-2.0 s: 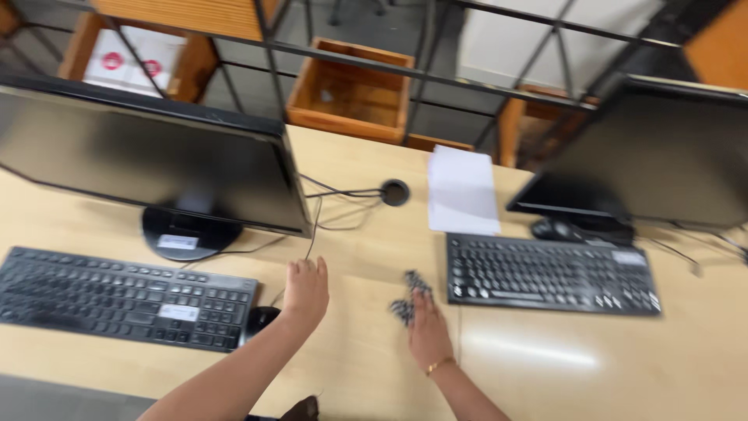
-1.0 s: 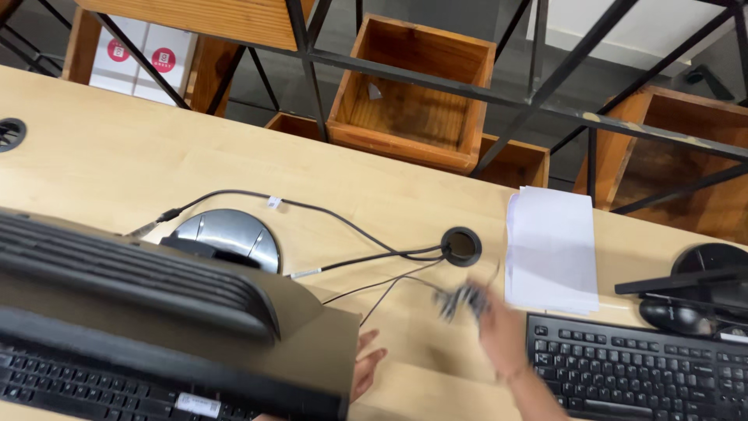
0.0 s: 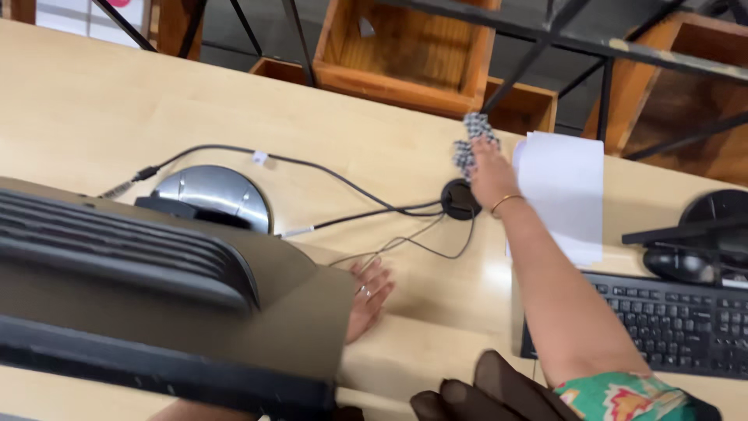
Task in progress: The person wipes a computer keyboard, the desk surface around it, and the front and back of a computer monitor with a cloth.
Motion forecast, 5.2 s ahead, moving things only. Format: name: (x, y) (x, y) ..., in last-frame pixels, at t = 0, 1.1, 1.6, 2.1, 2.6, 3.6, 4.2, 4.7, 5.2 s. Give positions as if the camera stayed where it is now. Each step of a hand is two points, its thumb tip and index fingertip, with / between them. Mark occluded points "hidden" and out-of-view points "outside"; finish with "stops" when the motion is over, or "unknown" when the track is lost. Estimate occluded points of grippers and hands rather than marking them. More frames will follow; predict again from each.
black-and-white checkered cloth: (475, 144) (424, 145) (401, 139) (457, 141) (413, 140) (464, 190) (433, 354) (410, 327) (449, 299)
left hand: (378, 309)/(390, 286) (402, 158)/(387, 132) (409, 162)/(401, 135) (463, 166)/(451, 139) (421, 163)/(406, 137) (446, 211)/(441, 187) (402, 325)/(410, 297) (363, 317)/(375, 289) (362, 309)/(374, 279)
right hand: (473, 167)/(475, 138) (436, 157)/(421, 133) (417, 161)/(405, 141) (472, 165)/(464, 153) (430, 163)/(418, 144) (477, 220)/(480, 192) (436, 373)/(440, 344) (395, 350)/(403, 307) (420, 319)/(441, 282)

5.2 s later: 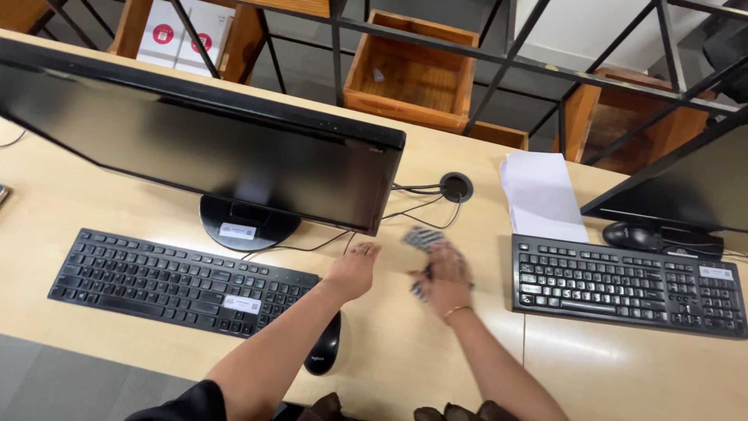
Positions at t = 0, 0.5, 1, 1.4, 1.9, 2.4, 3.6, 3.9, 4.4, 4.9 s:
black-and-white checkered cloth: (435, 260) (454, 261) (466, 326) (444, 350) (398, 356) (426, 318) (440, 290) (471, 359) (496, 334) (576, 332)
left hand: (365, 267)/(375, 246) (372, 269)/(382, 250) (396, 280)/(395, 250) (404, 278)/(396, 247) (406, 272)/(397, 242) stops
right hand: (412, 276)/(429, 248) (432, 274)/(454, 249) (446, 346)/(462, 311) (440, 379)/(443, 342) (401, 375)/(399, 333) (410, 344)/(421, 302) (418, 319)/(432, 281) (471, 382)/(466, 343) (482, 359)/(491, 327) (555, 349)/(579, 329)

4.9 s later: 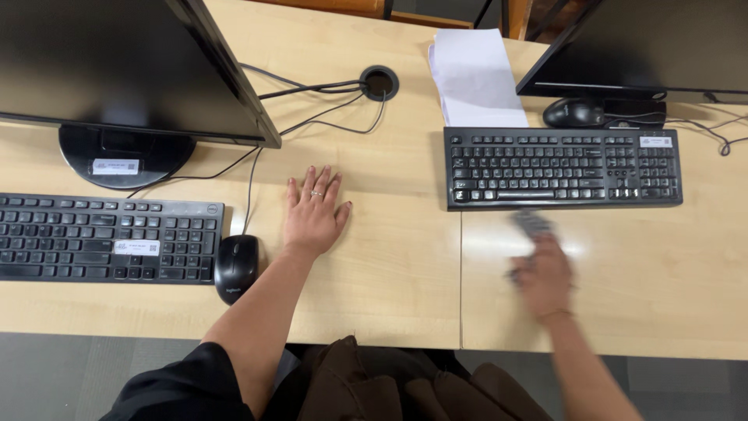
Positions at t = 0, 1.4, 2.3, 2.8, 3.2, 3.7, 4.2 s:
black-and-white checkered cloth: (533, 242) (427, 217) (383, 249) (526, 235) (343, 292) (411, 236) (400, 209)
right hand: (514, 261)/(536, 239) (404, 243)/(422, 204) (372, 277)/(382, 230) (496, 242)/(524, 222) (341, 320)/(336, 271) (401, 270)/(411, 235) (386, 233)/(393, 191)

